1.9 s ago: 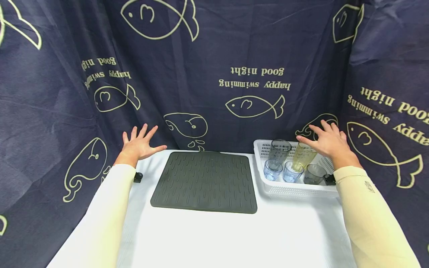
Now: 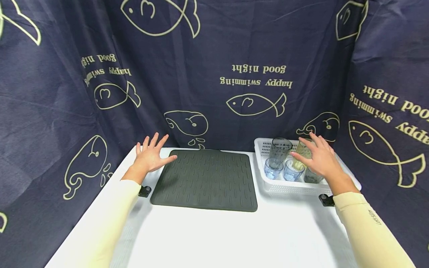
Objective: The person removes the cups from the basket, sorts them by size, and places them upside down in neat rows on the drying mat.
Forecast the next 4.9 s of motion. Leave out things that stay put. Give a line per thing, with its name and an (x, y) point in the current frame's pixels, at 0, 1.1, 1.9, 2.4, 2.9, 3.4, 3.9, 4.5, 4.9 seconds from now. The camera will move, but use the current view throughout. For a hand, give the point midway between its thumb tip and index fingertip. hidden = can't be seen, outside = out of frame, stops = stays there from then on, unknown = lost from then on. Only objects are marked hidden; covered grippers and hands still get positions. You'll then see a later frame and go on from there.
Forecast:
short smoky gray glass: (312, 176) (312, 176) (312, 176) (312, 176) (312, 176) (312, 176) (314, 173) (315, 171) (316, 168)
left hand: (171, 146) (186, 164) (196, 174) (200, 180) (206, 185) (210, 186) (216, 186) (216, 185) unknown
right hand: (299, 147) (303, 161) (312, 164) (317, 167) (318, 170) (318, 172) (319, 173) (319, 169) (320, 167)

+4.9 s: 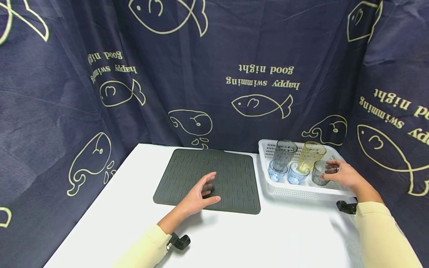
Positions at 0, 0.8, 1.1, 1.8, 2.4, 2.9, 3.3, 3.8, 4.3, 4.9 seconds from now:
short smoky gray glass: (322, 173) (319, 171) (312, 171) (294, 173) (275, 178) (261, 181) (254, 184) (252, 185) (251, 186) (248, 186)
right hand: (325, 171) (321, 170) (313, 170) (295, 171) (275, 178) (263, 183) (254, 186) (250, 189) (249, 188) (252, 184)

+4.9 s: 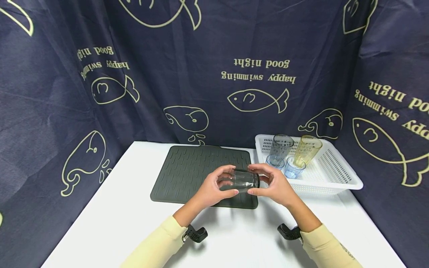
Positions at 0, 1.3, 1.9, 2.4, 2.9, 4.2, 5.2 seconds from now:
short smoky gray glass: (245, 181) (236, 180) (229, 175) (222, 171) (215, 167) (199, 156) (186, 156)
left hand: (237, 180) (217, 184) (190, 180) (170, 181) (164, 186) (161, 188) unknown
right hand: (249, 180) (240, 180) (233, 176) (227, 172) (220, 168) (200, 155) (188, 153)

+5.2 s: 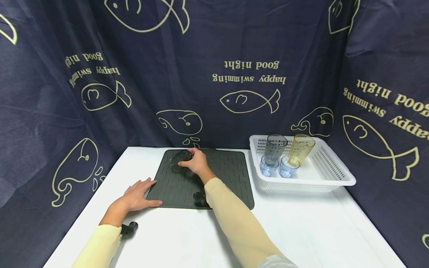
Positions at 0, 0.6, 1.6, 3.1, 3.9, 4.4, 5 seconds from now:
right hand: (183, 157) (179, 158) (175, 157) (199, 165) (225, 180) (245, 188) (270, 187)

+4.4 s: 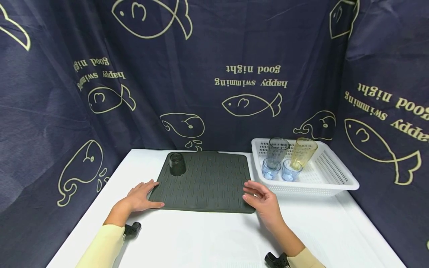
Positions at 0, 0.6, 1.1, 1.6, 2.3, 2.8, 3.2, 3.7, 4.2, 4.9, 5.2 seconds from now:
right hand: (247, 191) (271, 190) (288, 178) (298, 169) (299, 163) (297, 163) (297, 164) (296, 165) stops

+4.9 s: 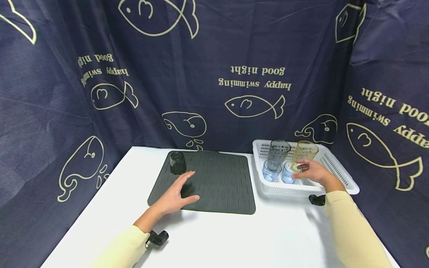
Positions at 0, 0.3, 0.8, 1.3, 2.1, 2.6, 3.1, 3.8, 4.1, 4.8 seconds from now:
short blue glass: (291, 173) (291, 173) (291, 172) (293, 170) (295, 166) (290, 167) (275, 172) (254, 181) (248, 183) (240, 188)
left hand: (196, 185) (202, 184) (208, 184) (211, 182) (215, 182) (219, 184) (221, 182) (226, 183) (229, 185) (233, 187)
right hand: (295, 171) (294, 171) (294, 171) (293, 168) (296, 164) (290, 166) (276, 173) (256, 182) (249, 184) (240, 189)

